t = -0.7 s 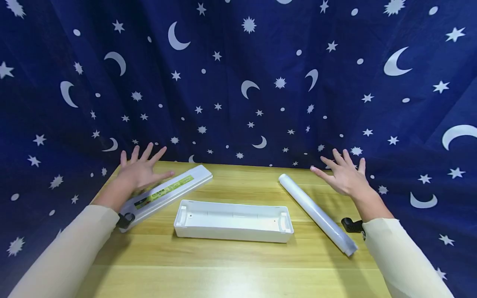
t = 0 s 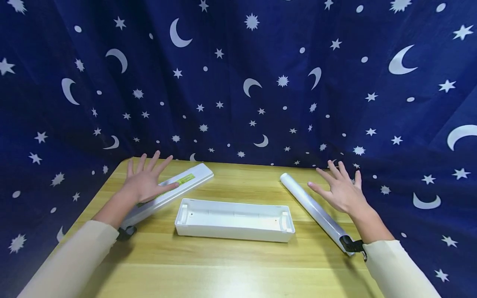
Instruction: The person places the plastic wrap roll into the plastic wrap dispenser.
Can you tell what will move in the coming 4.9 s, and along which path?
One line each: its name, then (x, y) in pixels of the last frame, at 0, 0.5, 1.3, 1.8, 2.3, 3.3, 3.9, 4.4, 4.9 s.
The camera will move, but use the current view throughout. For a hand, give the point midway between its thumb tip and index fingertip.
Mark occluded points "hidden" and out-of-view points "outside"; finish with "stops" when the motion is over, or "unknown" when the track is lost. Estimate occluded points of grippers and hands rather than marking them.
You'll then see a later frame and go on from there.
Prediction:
left hand: (177, 170) (182, 183) (185, 196) (185, 201) (186, 206) (187, 214) stops
right hand: (321, 178) (321, 188) (324, 205) (332, 211) (335, 217) (334, 223) stops

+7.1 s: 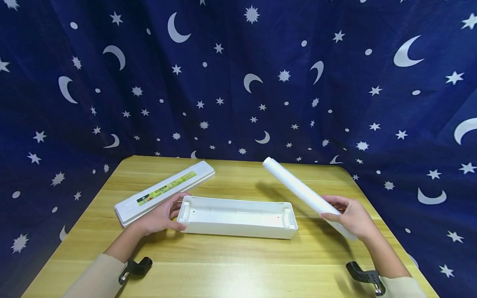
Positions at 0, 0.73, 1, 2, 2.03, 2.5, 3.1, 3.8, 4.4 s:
plastic wrap roll: (308, 196) (295, 197) (288, 197) (253, 205) (251, 205) (241, 207) (236, 210) stops
right hand: (327, 209) (317, 208) (312, 209) (284, 213) (284, 213) (274, 214) (267, 213) (262, 216) (260, 217)

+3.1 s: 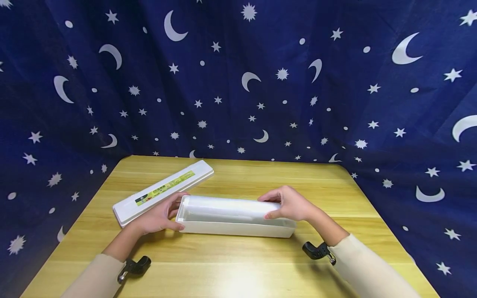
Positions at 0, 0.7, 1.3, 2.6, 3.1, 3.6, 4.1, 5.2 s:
right hand: (266, 213) (260, 215) (258, 216) (260, 219) (261, 218) (268, 213) (284, 207) (297, 212)

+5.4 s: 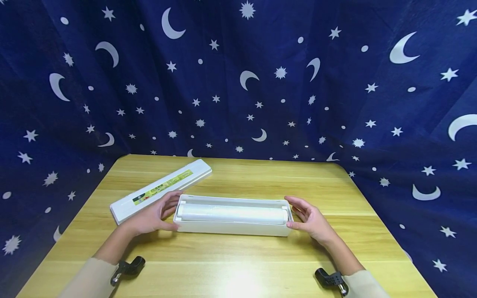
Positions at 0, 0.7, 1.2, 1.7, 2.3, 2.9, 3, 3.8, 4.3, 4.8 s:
left hand: (183, 211) (156, 205) (142, 203) (135, 200) (138, 200) (146, 197) stops

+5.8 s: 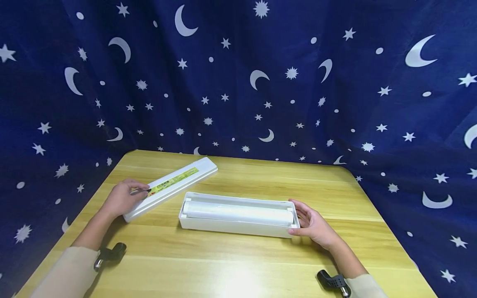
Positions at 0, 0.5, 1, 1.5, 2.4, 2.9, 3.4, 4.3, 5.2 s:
white dispenser lid with yellow label: (170, 185) (170, 185) (170, 185) (170, 185) (170, 185) (170, 185) (171, 183) (173, 179) (182, 174)
left hand: (149, 192) (139, 192) (140, 196) (146, 196) (148, 196) (148, 202) (141, 206) (141, 197) (149, 191)

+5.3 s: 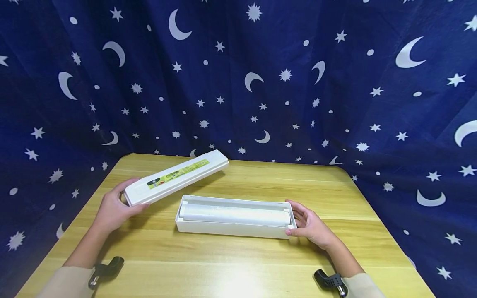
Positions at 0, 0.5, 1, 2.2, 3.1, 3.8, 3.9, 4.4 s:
white dispenser lid with yellow label: (179, 175) (187, 173) (201, 171) (236, 195) (239, 198) (239, 204) stops
left hand: (146, 193) (152, 190) (163, 186) (193, 199) (195, 198) (198, 204) (197, 204) (195, 207)
right hand: (292, 219) (293, 219) (293, 214) (294, 194) (294, 203) (293, 210) (292, 211) (290, 214)

